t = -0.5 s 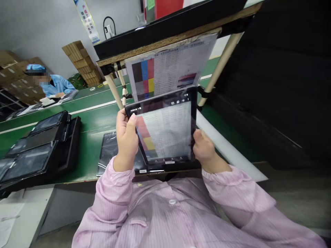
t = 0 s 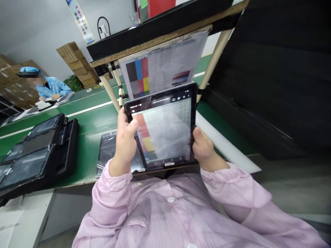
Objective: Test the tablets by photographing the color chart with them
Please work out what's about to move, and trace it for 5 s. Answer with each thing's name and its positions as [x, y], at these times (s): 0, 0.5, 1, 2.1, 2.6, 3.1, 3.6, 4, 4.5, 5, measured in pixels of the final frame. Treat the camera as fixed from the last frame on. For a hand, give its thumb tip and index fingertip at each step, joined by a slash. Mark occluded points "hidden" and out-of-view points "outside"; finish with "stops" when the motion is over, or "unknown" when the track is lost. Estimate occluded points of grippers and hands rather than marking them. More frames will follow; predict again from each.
black tablet: [163, 129] [152, 118] [158, 123] [159, 120] [159, 120] [159, 120] stops
left hand: [136, 119]/[133, 106] [158, 148]/[132, 136] [159, 146]/[135, 133] [157, 145]/[137, 134] [158, 145]/[137, 134] [157, 145]/[137, 135] [151, 147]/[138, 134] [150, 147]/[138, 134] [151, 149]/[137, 135] [152, 149]/[136, 134]
right hand: [196, 126]/[178, 130] [187, 118]/[169, 122] [183, 124]/[168, 125] [183, 124]/[169, 123] [183, 125]/[168, 122] [183, 125]/[169, 123] [182, 125]/[168, 123] stops

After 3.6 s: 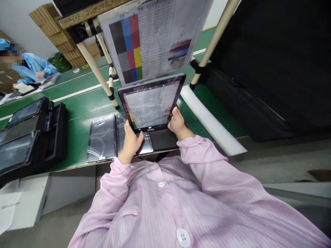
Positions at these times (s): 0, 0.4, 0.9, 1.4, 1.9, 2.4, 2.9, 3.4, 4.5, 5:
black tablet: [151, 104] [150, 105] [150, 105] [149, 104] [148, 103] [165, 121] [171, 126] [165, 127] stops
left hand: [142, 132]/[129, 118] [142, 132]/[129, 118] [143, 133]/[128, 119] [144, 133]/[127, 119] [124, 121]/[125, 113] [140, 130]/[139, 123] [157, 142]/[153, 126] [133, 142]/[138, 134] [26, 166]/[11, 165] outside
right hand: [175, 107]/[161, 106] [175, 107]/[161, 105] [175, 106]/[160, 107] [175, 105]/[158, 106] [179, 96]/[171, 80] [201, 96]/[199, 72] [193, 100]/[183, 98] [169, 126]/[163, 122] unknown

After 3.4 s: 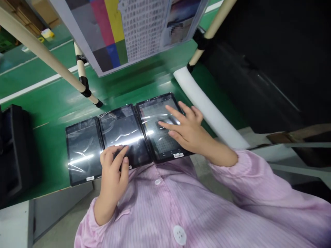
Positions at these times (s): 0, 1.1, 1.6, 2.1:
left hand: [125, 158]/[130, 147] outside outside outside

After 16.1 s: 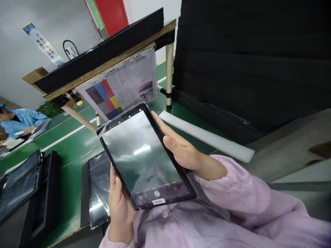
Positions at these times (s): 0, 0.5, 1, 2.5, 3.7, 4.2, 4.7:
black tablet with protective film: [145, 157] [150, 156] [153, 159] stops
black foam pad: [14, 220] [14, 220] [14, 220] [14, 220] [14, 220] [9, 219] [47, 182]
black tablet with dark screen: [19, 195] [19, 195] [19, 195] [19, 195] [19, 195] [19, 195] [37, 172]
left hand: [116, 174]/[111, 161] [127, 164]/[124, 155] [114, 184]/[115, 172] [100, 165]/[103, 157] [109, 186]/[111, 174] outside [36, 199]/[44, 191]
right hand: [160, 135]/[148, 112] [162, 120]/[153, 119] [150, 146]/[146, 143] [148, 156]/[143, 153] unknown

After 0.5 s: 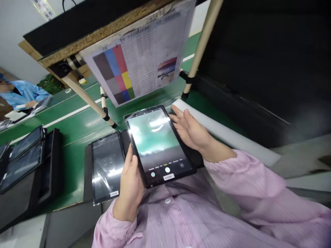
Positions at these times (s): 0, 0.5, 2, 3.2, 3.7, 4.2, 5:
black foam pad: [18, 193] [18, 193] [18, 193] [18, 193] [17, 187] [49, 159] [82, 150]
black tablet with dark screen: [26, 143] [26, 143] [26, 143] [26, 143] [26, 143] [28, 146] [44, 149]
black tablet with dark screen: [22, 167] [22, 167] [22, 167] [22, 167] [22, 167] [40, 149] [63, 144]
left hand: [135, 153]/[131, 143] [119, 171]/[121, 159] [105, 151]/[108, 142] [113, 170]/[116, 159] outside [41, 173]/[48, 167] [34, 167]/[41, 165]
right hand: [183, 108]/[168, 105] [162, 136]/[157, 132] [158, 147]/[152, 143] unknown

